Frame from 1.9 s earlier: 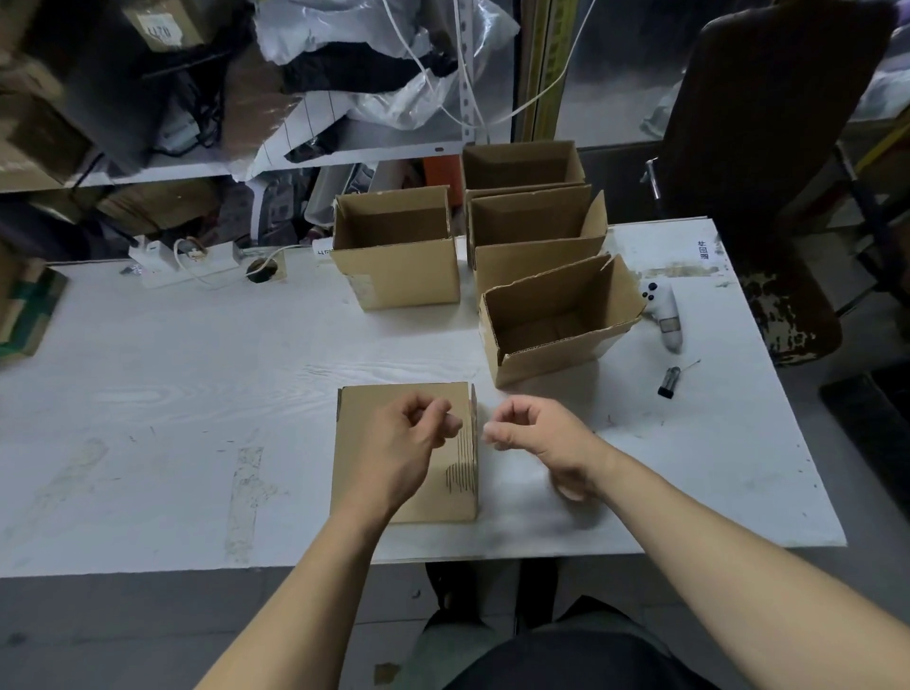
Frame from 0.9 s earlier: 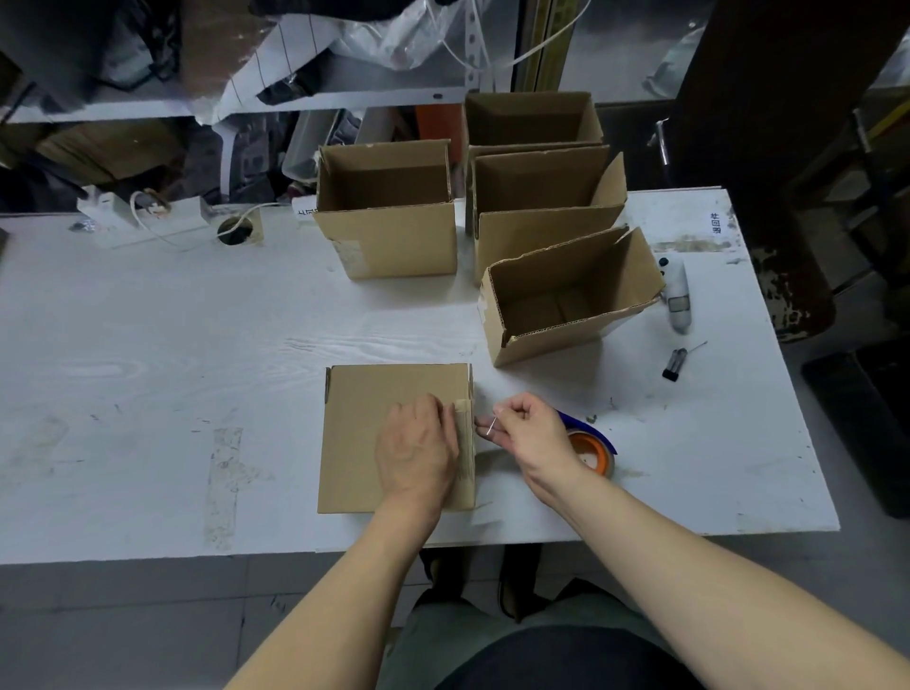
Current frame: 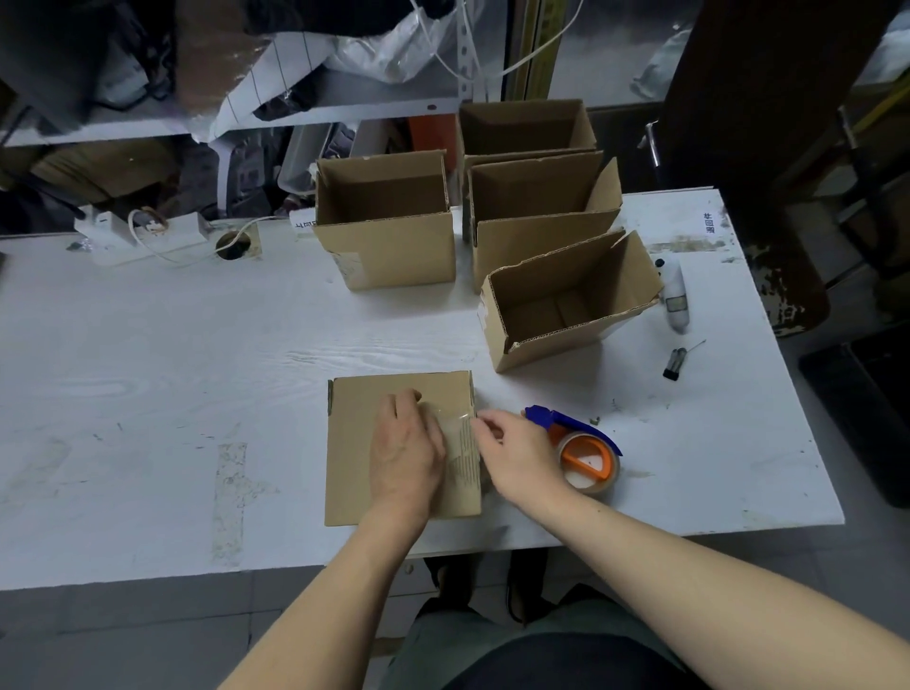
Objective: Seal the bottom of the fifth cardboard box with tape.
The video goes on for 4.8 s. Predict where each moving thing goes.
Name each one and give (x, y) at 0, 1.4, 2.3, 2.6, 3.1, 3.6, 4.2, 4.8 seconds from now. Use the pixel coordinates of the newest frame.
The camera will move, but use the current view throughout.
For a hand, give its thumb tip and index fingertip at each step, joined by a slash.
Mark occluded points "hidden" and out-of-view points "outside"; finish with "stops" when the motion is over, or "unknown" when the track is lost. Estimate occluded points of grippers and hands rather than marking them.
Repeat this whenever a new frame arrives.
cardboard box: (402, 447) (402, 426) stops
blue and orange tape dispenser: (577, 450) (577, 450) (558, 440) (558, 443) (564, 434) (566, 451) (589, 463) (589, 463)
left hand: (423, 416)/(417, 404) (436, 407)/(433, 399) (488, 416)/(486, 427) (494, 413)/(506, 431) (462, 419)/(470, 433) (489, 395)/(490, 407) (441, 400)/(445, 413) (447, 411)/(433, 428)
right hand: (477, 422)/(469, 432) (473, 419)/(469, 420) (558, 451)/(560, 398) (551, 463)/(549, 385) (583, 447)/(562, 385) (579, 445)/(552, 407) (478, 426)/(475, 426) (503, 412)/(502, 408)

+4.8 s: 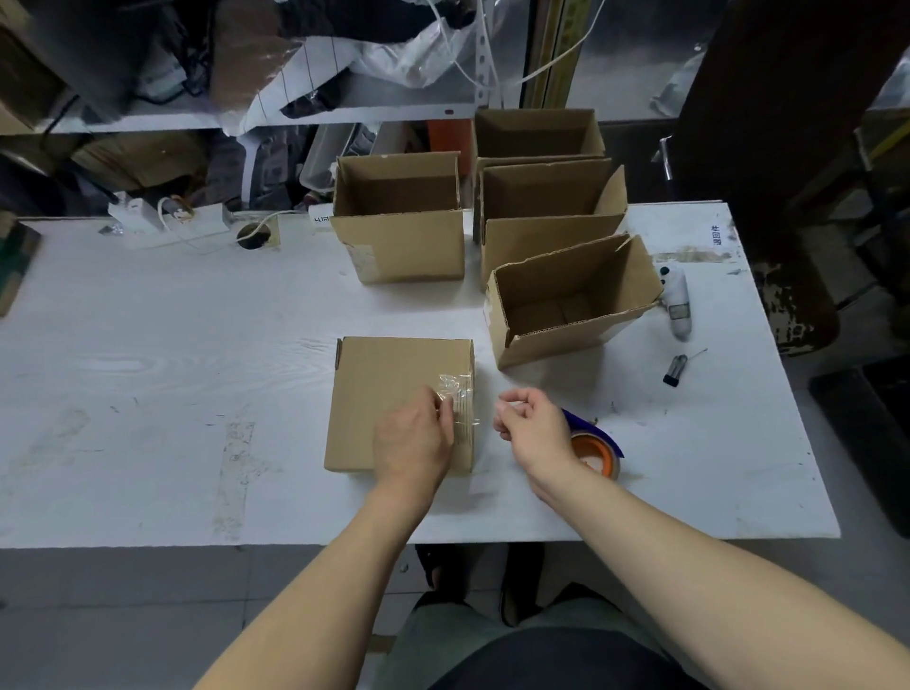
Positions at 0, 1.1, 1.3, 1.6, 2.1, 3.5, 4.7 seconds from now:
blue and orange tape dispenser: (591, 447) (591, 447) (591, 447) (591, 447) (591, 447) (532, 411) (565, 450)
left hand: (447, 400)/(433, 416) (443, 390)/(423, 397) (461, 389)/(421, 395) (461, 417)/(420, 400) (441, 390)/(420, 398) (476, 390)/(481, 411) (452, 360)/(456, 375)
right hand: (502, 405)/(501, 401) (465, 432)/(460, 410) (467, 436)/(462, 423) (467, 434)/(455, 428) (464, 433)/(466, 435) (538, 435)/(531, 363) (572, 448)/(554, 406)

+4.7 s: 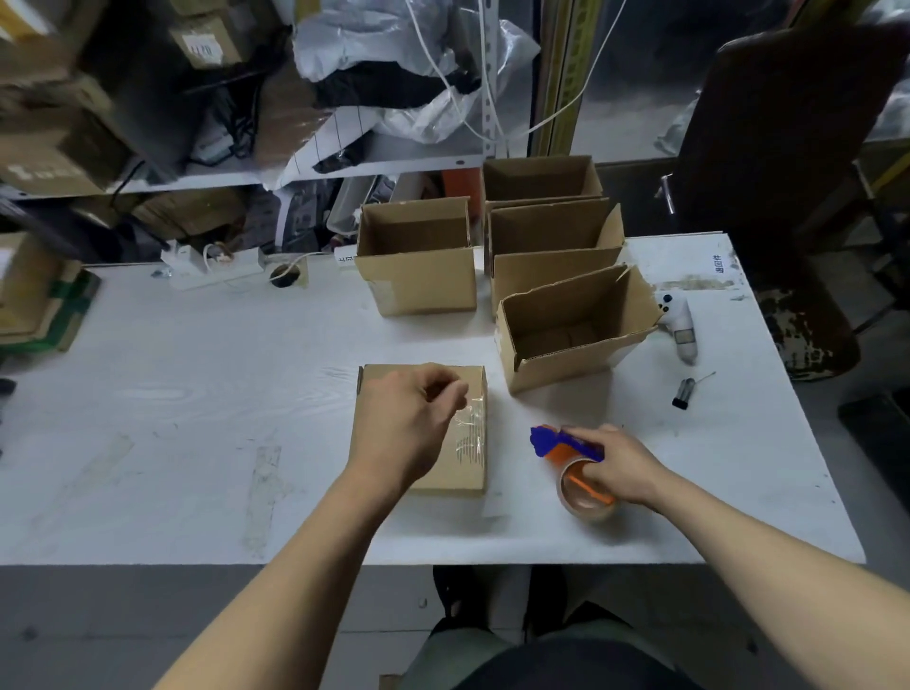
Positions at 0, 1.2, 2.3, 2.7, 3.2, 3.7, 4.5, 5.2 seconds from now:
cardboard box: (419, 428) (419, 428) (415, 425) (414, 424) (415, 428) (420, 400) (429, 405) (429, 439)
left hand: (461, 379)/(465, 392) (456, 442)/(443, 464) (449, 432)/(431, 442) (449, 430)/(429, 439) (400, 438)/(389, 421) (360, 417)/(360, 414) (393, 403)/(356, 395) (393, 435)/(380, 433)
right hand: (582, 467)/(563, 427) (511, 448)/(505, 441) (473, 479)/(474, 473) (487, 474)/(493, 499) (473, 462)/(479, 461) (482, 419)/(475, 436) (499, 399)/(473, 411) (512, 449)/(504, 431)

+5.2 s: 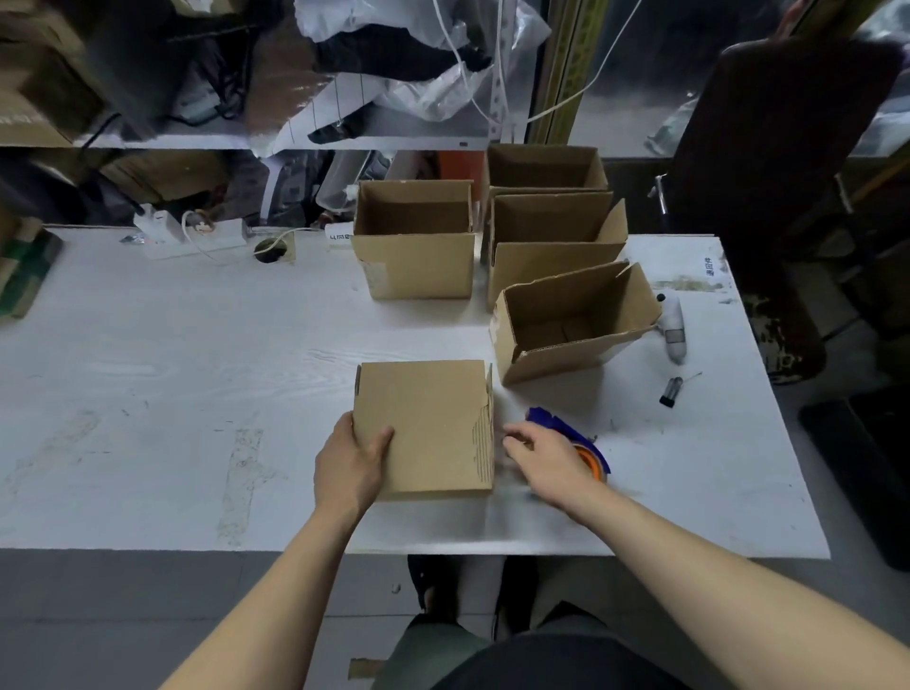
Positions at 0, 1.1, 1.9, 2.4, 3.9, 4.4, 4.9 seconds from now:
cardboard box: (422, 428) (421, 428) (421, 428) (421, 428) (406, 428) stops
blue and orange tape dispenser: (576, 447) (546, 433) (559, 437) (574, 450) stops
left hand: (386, 423)/(371, 421) (500, 410)/(501, 431) (505, 397)/(504, 413) (493, 399)/(499, 414) (459, 407)/(426, 388) (451, 409)/(429, 385) (466, 394)/(434, 392)
right hand: (506, 441)/(499, 423) (551, 456)/(546, 392) (576, 451)/(557, 402) (542, 417)/(520, 390) (496, 411)/(495, 414) (482, 406)/(483, 412) (474, 429)/(467, 422)

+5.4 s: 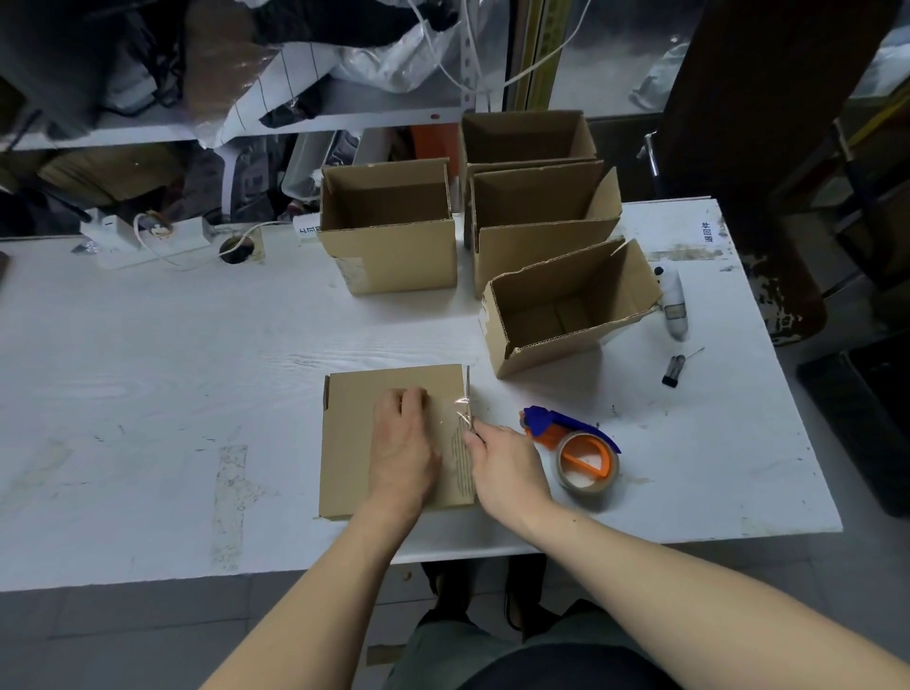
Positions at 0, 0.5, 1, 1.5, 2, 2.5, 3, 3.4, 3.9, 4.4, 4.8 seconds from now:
blue and orange tape dispenser: (576, 451) (566, 448) (554, 437) (540, 445) (556, 440) (562, 464) (586, 472) stops
left hand: (422, 424)/(422, 403) (434, 444)/(432, 434) (477, 404)/(494, 429) (474, 416)/(486, 432) (455, 413)/(462, 431) (495, 412)/(494, 420) (445, 418)/(445, 434) (446, 428)/(437, 449) (441, 432)/(404, 424) (442, 424)/(415, 424) (435, 439)/(413, 421)
right hand: (475, 433)/(466, 447) (582, 448)/(578, 421) (564, 459)/(546, 385) (546, 453)/(534, 386) (576, 447)/(556, 390) (566, 450)/(553, 408) (487, 439)/(493, 440) (496, 435)/(491, 445) (479, 443)/(479, 450) (455, 482)/(455, 448) (458, 481)/(454, 457)

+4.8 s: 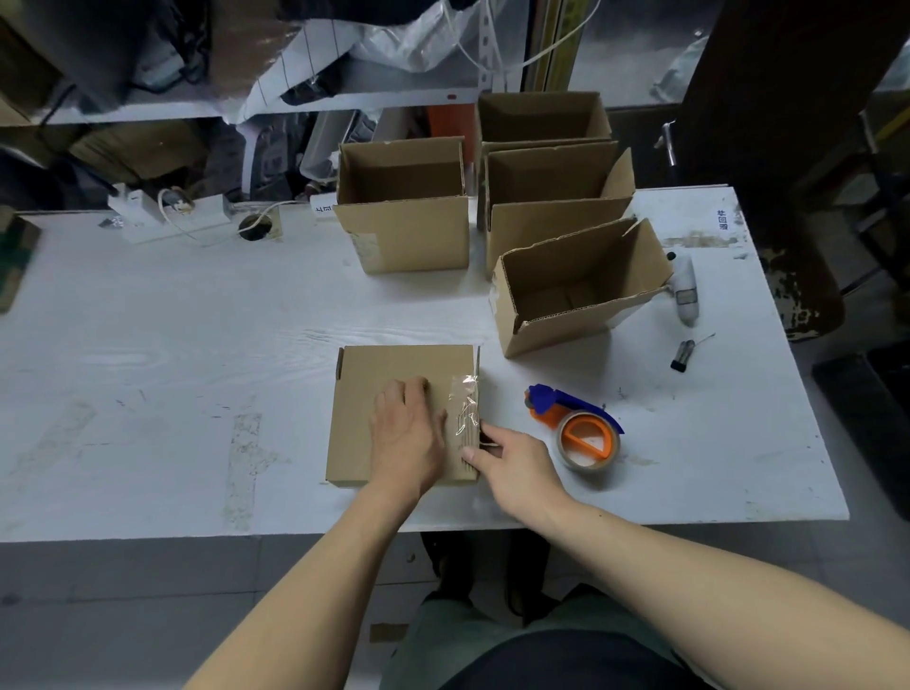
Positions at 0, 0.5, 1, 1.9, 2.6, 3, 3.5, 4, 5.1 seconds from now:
cardboard box: (404, 413) (401, 393) stops
blue and orange tape dispenser: (579, 427) (579, 427) (571, 433) (542, 413) (545, 407) (569, 423) (573, 410) stops
left hand: (442, 410)/(421, 392) (457, 409)/(437, 381) (457, 410)/(437, 383) (468, 395)/(476, 406) (487, 405)/(487, 405) (472, 363)/(478, 383) (453, 385)/(456, 406) (457, 408)/(444, 431) (455, 404)/(428, 409)
right hand: (463, 451)/(460, 428) (476, 414)/(474, 414) (579, 430)/(587, 414) (553, 420)/(524, 357) (550, 424)/(530, 366) (570, 431)/(564, 399) (472, 404)/(475, 402) (487, 412)/(483, 420) (464, 458)/(468, 404)

